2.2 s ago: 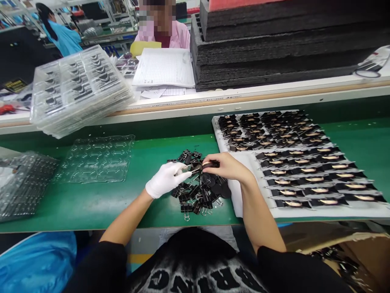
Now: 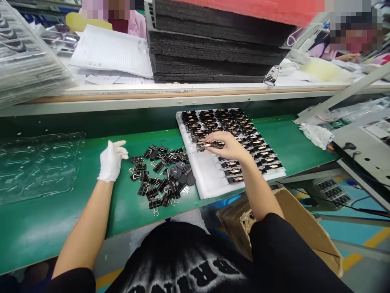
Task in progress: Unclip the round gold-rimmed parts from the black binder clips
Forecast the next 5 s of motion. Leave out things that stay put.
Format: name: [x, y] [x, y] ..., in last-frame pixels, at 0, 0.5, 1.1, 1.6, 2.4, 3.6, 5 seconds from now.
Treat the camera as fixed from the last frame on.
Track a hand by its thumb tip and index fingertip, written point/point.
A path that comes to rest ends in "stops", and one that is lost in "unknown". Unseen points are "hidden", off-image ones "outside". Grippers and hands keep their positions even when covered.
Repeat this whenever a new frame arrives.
gold-rimmed part with black binder clips: hidden hidden hidden hidden hidden [202, 136] [211, 134]
left hand: [109, 140]/[125, 143] [115, 141]/[129, 145] [117, 142]/[130, 145] stops
right hand: [207, 148]/[206, 146] [205, 147]/[203, 144] [203, 149]/[203, 146] [205, 149]/[205, 147] [201, 140]/[197, 140] [210, 141]/[204, 142] [212, 137]/[210, 132]

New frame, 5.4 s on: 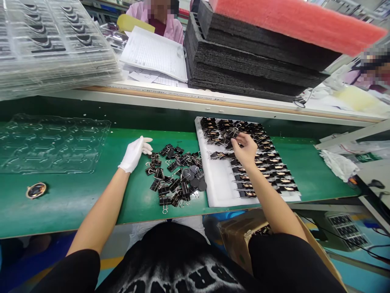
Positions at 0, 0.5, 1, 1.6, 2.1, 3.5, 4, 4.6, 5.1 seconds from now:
gold-rimmed part with black binder clips: [235, 137] [221, 145] [219, 145] hidden hidden hidden hidden hidden hidden
round gold-rimmed part: [37, 190] [37, 190] [37, 190] [37, 190] [37, 190] [120, 178] [136, 147] [148, 146] [149, 147]
left hand: [143, 136]/[152, 141] [143, 136]/[152, 141] [143, 136]/[152, 141] [141, 137]/[139, 143] [69, 178]/[67, 178] [120, 178]/[121, 170] [132, 146]/[135, 142] [146, 142]/[146, 142] [149, 143]/[147, 143]
right hand: [232, 139]/[234, 132] [221, 143]/[215, 142] [219, 145]/[214, 143] [193, 163]/[190, 158] [188, 165]/[186, 160] [191, 163]/[186, 162] [177, 163]/[169, 161] [188, 151]/[187, 153] [183, 156]/[184, 158]

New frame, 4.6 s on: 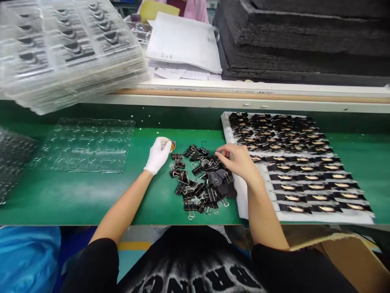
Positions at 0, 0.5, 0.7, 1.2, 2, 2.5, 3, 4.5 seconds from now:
round gold-rimmed part: [172, 146] [173, 147] [173, 147] [170, 144] [195, 158] [195, 164] [214, 150] [213, 150]
dark round disc: hidden hidden hidden hidden [197, 159] [196, 163] [214, 149] [214, 149]
left hand: [170, 142]/[169, 142] [173, 143]/[171, 143] [173, 143]/[171, 143] [167, 142]/[168, 138] [190, 159]/[193, 150] [194, 168]/[197, 155] [203, 169]/[192, 168] [198, 160]/[192, 162]
right hand: [217, 154]/[216, 156] [210, 157]/[211, 160] [203, 165]/[205, 160] [206, 169]/[208, 166] [197, 163]/[199, 152] [197, 167]/[194, 164] [216, 149]/[213, 150] [216, 148]/[212, 148]

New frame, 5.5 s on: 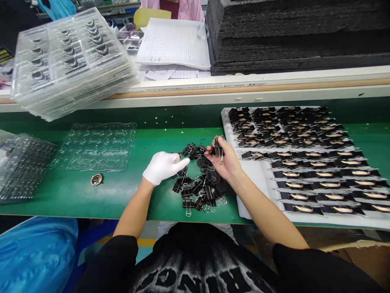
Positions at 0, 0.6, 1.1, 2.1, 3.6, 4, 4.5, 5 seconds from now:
round gold-rimmed part: [216, 150] [197, 155] [198, 158] [218, 153] [194, 151] [191, 145] [169, 146] [163, 146]
dark round disc: [216, 149] [199, 155] [205, 154] [218, 152] hidden [191, 143] [175, 145] [163, 146]
black binder clip: hidden hidden hidden hidden [189, 147] [170, 147] [156, 147] [156, 148]
left hand: [187, 160]/[172, 168] [179, 147]/[176, 161] [190, 159]/[183, 162] [195, 163]/[192, 155] [174, 134]/[191, 144] [156, 126]/[157, 144] [154, 123]/[153, 125] [152, 131]/[154, 125]
right hand: [217, 137]/[216, 141] [194, 156]/[193, 154] [193, 162]/[191, 161] [209, 157]/[211, 153] [195, 163]/[190, 160] [186, 149]/[184, 149] [166, 147]/[164, 147] [163, 145]/[161, 146]

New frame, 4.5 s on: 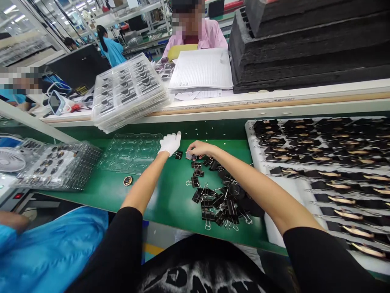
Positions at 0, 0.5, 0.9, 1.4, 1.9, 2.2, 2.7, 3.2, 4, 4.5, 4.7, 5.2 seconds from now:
round gold-rimmed part: [191, 155] [186, 154] [188, 155] [186, 156] [185, 155] [185, 154] [184, 155] [189, 152] [210, 177] [307, 181] [304, 180] [295, 179]
dark round disc: [197, 154] [186, 155] [188, 155] hidden hidden hidden hidden hidden hidden hidden hidden hidden
black binder clip: [179, 155] [178, 156] [178, 156] [179, 156] [180, 155] [180, 155] [179, 155] [184, 150] [203, 176] [287, 179] [287, 179] [278, 176]
left hand: [178, 134]/[177, 135] [176, 140]/[178, 135] [174, 140]/[176, 134] [174, 141]/[175, 134] [176, 141]/[175, 134] [176, 141]/[177, 133] [176, 141]/[176, 133] [173, 142]/[183, 143] [199, 164]/[196, 175] [187, 157]/[196, 155] [186, 154]/[194, 153] [186, 154]/[193, 153]
right hand: [188, 156]/[187, 155] [185, 154]/[184, 154] [189, 156]/[188, 152] [187, 155]/[186, 152] [184, 161]/[183, 151] [188, 159]/[184, 151] [186, 160]/[183, 152] [188, 153]/[191, 152] [208, 178]/[209, 165] [302, 185]/[296, 175] [299, 182]/[293, 177] [291, 179]/[286, 175]

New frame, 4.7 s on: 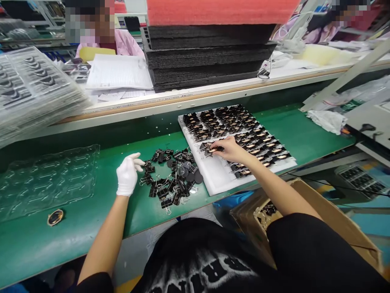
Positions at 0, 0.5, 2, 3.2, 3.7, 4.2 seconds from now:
round gold-rimmed part: [55, 217] [55, 217] [115, 195] [135, 171] [146, 159] [164, 158]
left hand: [129, 157]/[138, 155] [130, 158]/[139, 156] [118, 200]/[108, 194] [138, 174]/[137, 165] [143, 160]/[144, 154] [162, 161]/[165, 150]
right hand: [213, 151]/[210, 150] [210, 151]/[208, 150] [187, 175]/[184, 173] [167, 157]/[169, 161] [165, 159]/[163, 156] [166, 157]/[164, 156]

